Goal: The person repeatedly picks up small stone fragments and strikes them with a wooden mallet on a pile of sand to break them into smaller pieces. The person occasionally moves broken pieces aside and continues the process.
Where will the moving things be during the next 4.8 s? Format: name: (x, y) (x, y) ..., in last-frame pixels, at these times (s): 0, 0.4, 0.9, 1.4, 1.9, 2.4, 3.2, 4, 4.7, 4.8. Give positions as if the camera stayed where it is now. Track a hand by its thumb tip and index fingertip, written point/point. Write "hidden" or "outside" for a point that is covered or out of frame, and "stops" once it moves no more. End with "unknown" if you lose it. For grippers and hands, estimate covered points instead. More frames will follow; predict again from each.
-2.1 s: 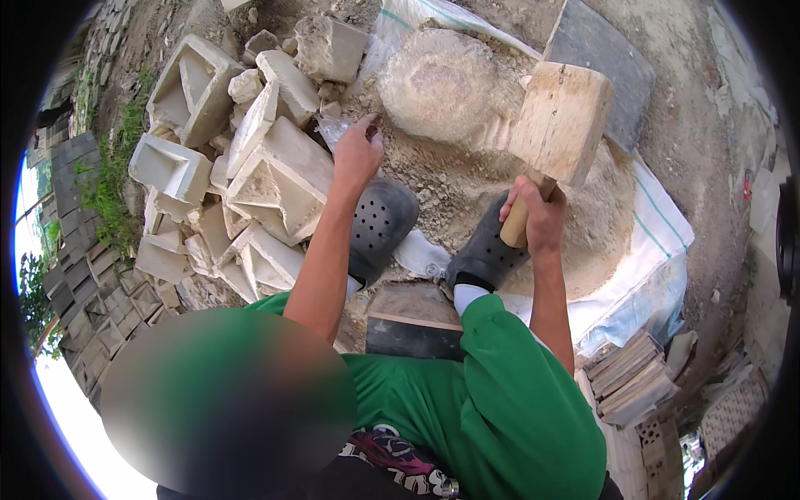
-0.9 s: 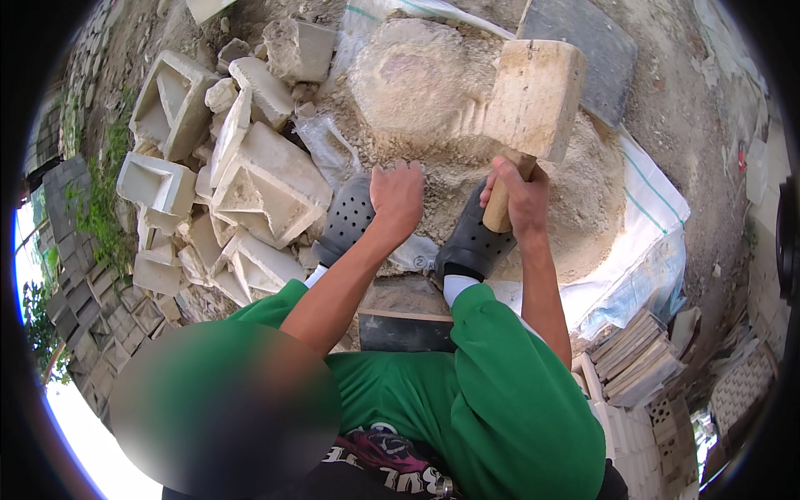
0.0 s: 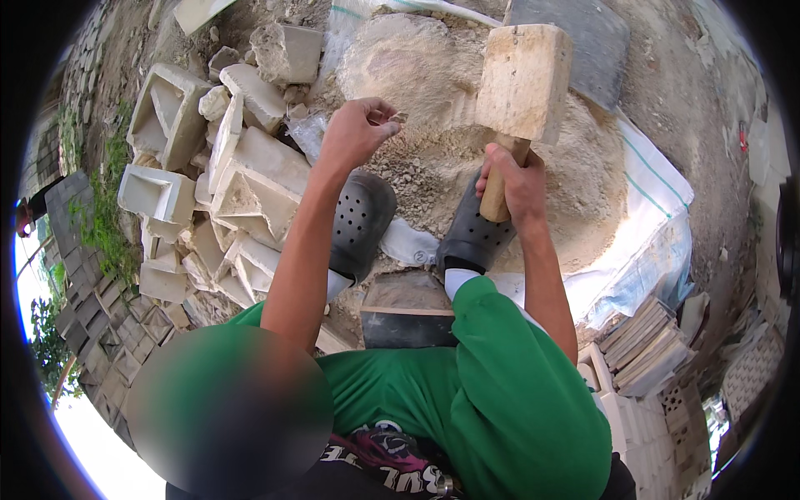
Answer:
wooden mallet: (521, 90) (478, 82) (419, 74) (426, 67) (440, 64) (459, 77) (468, 85) (452, 78) (449, 72) (455, 69)
small stone fragment: (398, 117) (382, 90) (362, 56) (356, 55) (374, 66) (391, 68) hidden hidden hidden hidden
left hand: (399, 131)/(390, 118) (356, 88)/(368, 64) (359, 73)/(361, 58) (359, 67)/(359, 56) (375, 73)/(374, 64) (390, 75)/(392, 63) (401, 82)/(407, 68) (381, 81)/(382, 69) (351, 81)/(341, 56) (355, 90)/(336, 65)
right hand: (490, 146)/(487, 157) (457, 151)/(466, 158) (424, 139)/(439, 137) (433, 134)/(445, 135) (436, 134)/(447, 137) (445, 144)/(455, 147) (451, 153)/(459, 155) (446, 145)/(460, 146) (441, 137)/(455, 136) (432, 140)/(446, 138)

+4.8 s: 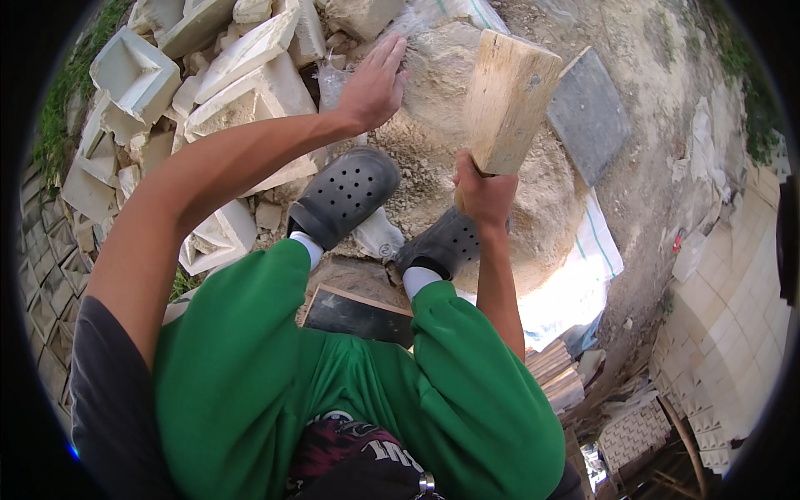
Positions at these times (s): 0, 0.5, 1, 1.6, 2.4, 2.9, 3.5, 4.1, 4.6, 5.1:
wooden mallet: (508, 106) (511, 117) (529, 155) (543, 168) (523, 144) (371, 66) (273, 32) stops
left hand: (406, 73)/(401, 40) (450, 131)/(437, 81) (473, 152)/(476, 98) (473, 128)/(472, 75) (468, 145)/(473, 124) (284, 27)/(279, 41) (248, 45)/(242, 43) (254, 35)/(239, 37) (244, 42)/(236, 46) (214, 88)/(192, 104)
right hand: (458, 153)/(465, 155) (468, 165)/(473, 172) (482, 190)/(482, 196) (493, 197)/(486, 201) (477, 187)/(478, 191) (390, 147)/(413, 136) (296, 102)/(326, 90) stops

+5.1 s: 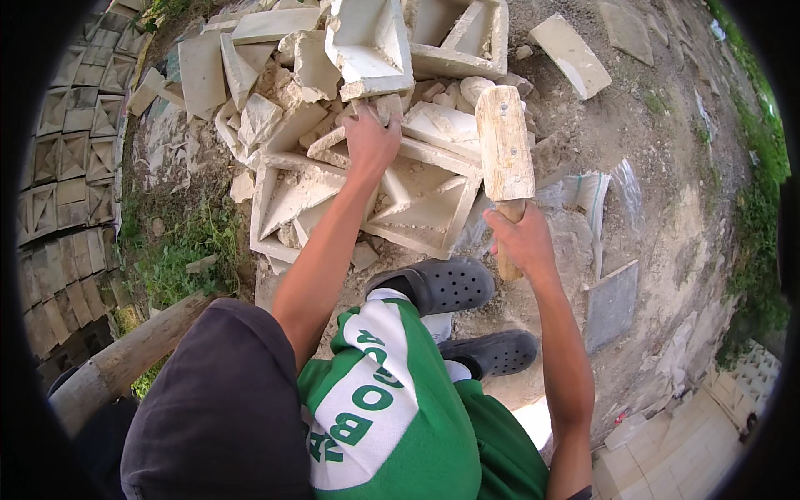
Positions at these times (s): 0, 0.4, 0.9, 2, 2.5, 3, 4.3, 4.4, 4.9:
wooden mallet: (505, 147) (504, 146) (503, 144) (501, 137) (499, 135) (503, 136) (573, 291) (568, 291) (593, 288)
blocky stone chunk: (388, 109) (388, 108) (388, 107) (389, 108) (388, 107) (381, 104) (558, 249) (548, 245) (546, 244)
left hand: (399, 119)/(364, 108) (387, 115)/(358, 105) (387, 113)/(363, 106) (389, 114)/(367, 106) (398, 115)/(364, 105) (389, 109)/(362, 109) (540, 256)/(564, 240) (530, 250)/(555, 234) (531, 254)/(544, 224)
right hand: (487, 214)/(496, 215) (488, 212)/(497, 215) (489, 211)/(498, 212) (490, 203)/(497, 207) (489, 200)/(497, 206) (493, 198)/(497, 209) (536, 315)/(532, 318) (531, 313)/(528, 317) (551, 313)/(549, 316)

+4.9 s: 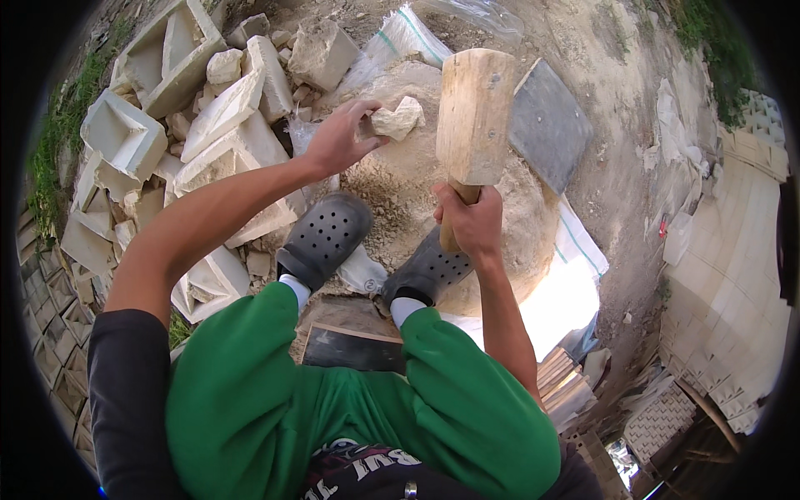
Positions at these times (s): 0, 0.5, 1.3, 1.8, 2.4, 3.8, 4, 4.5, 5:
wooden mallet: (474, 122) (435, 130) (460, 137) (469, 155) (458, 147) (427, 130) (468, 123) (467, 121) (460, 127)
blocky stone chunk: (398, 119) (382, 120) (397, 118) (353, 122) (316, 119) stops
small stone chip: hidden hidden (411, 149) (411, 149) (412, 129) (386, 116) stops
left hand: (386, 142)/(378, 104) (376, 144)/(366, 104) (387, 145)/(385, 107) (349, 143)/(343, 112) (405, 159)/(409, 144) (391, 134)/(381, 116) (388, 131)/(378, 110) stops
right hand: (440, 187)/(448, 190) (419, 196)/(429, 201) (434, 195)/(441, 202) (441, 205)/(446, 212) (435, 200)/(444, 202) (421, 186)/(430, 191) (424, 182)/(429, 185) (424, 179)/(430, 184) (419, 183)/(427, 183)

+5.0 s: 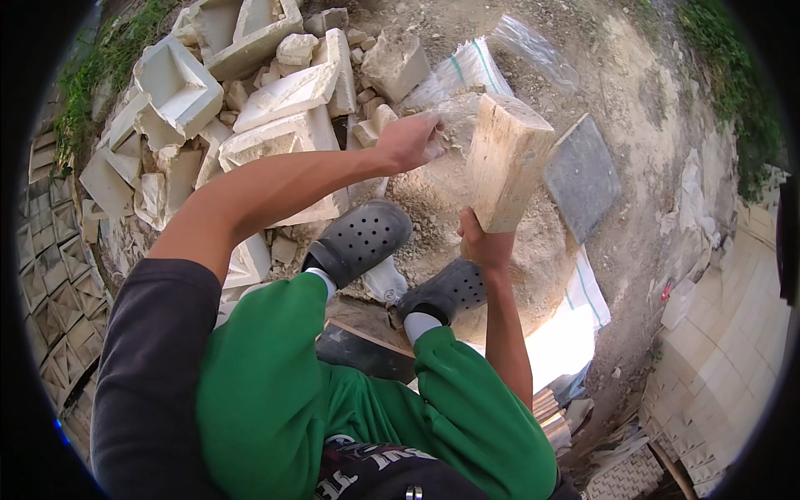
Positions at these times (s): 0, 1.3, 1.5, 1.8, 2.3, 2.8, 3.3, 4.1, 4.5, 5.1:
wooden mallet: (506, 165) (475, 159) (460, 147) (447, 94) (298, 66) (283, 108) (279, 110) (249, 160) (245, 163) (215, 194)
blocky stone chunk: (374, 126) (364, 119) (361, 118) (389, 116) hidden hidden hidden (280, 59) stops
left hand: (439, 149)/(437, 131) (389, 140)/(394, 114) (389, 142)/(394, 115) (386, 137)/(380, 95) (280, 99)/(260, 81) (278, 190)/(278, 184) (268, 196)/(260, 186) (227, 193)/(214, 184) (221, 193)/(217, 188) (189, 240)/(194, 244)
right hand: (460, 209)/(465, 210) (454, 209)/(462, 213) (444, 202)/(457, 204) (432, 167)/(448, 163) (325, 134)/(348, 122) (301, 176)/(320, 168) (294, 173)/(315, 165) (275, 211)/(295, 199) (267, 215)/(285, 212) (246, 237)/(263, 215)

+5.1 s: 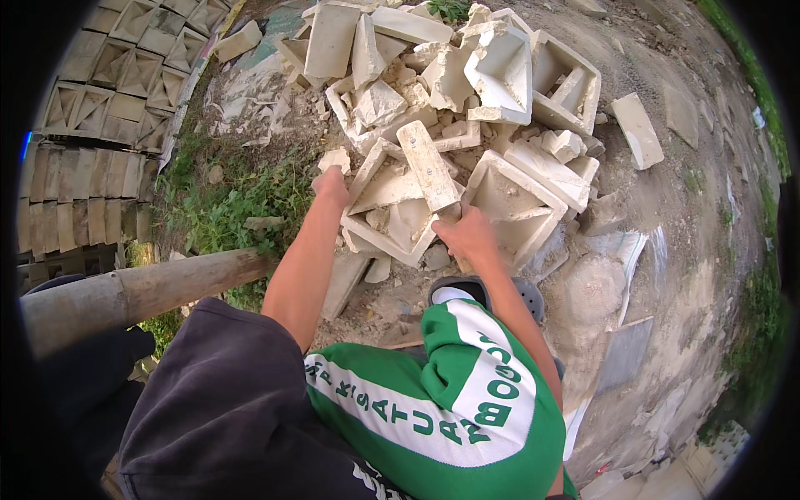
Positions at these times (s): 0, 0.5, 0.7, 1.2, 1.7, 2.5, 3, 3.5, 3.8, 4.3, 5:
wooden mallet: (429, 169) (392, 179) (388, 178) (406, 172) (521, 225) (583, 332) (577, 335) (577, 331) (577, 333) (577, 328) (584, 345)
flat stone shard: (334, 160) (334, 160) (326, 153) (332, 158) (491, 168) (621, 294) (596, 305) (600, 303) (605, 306) (628, 269) (608, 264)
left hand: (332, 163)/(327, 168) (337, 168)/(334, 172) (333, 170)/(331, 171) (333, 167)/(322, 169) (454, 155)/(448, 138) (602, 275)/(608, 259) (569, 290)/(579, 276) (557, 294)/(582, 278) (555, 286)/(580, 267) (586, 259)/(591, 221) (556, 246)/(568, 210)
right hand: (431, 225)/(446, 220) (408, 227)/(422, 235) (404, 226)/(420, 238) (420, 226)/(439, 229) (530, 281)/(544, 278) (552, 345)/(546, 346) (549, 343)/(542, 346) (551, 342)/(543, 344) (549, 341)/(540, 343) (546, 338)/(543, 342) (557, 348)/(552, 351)

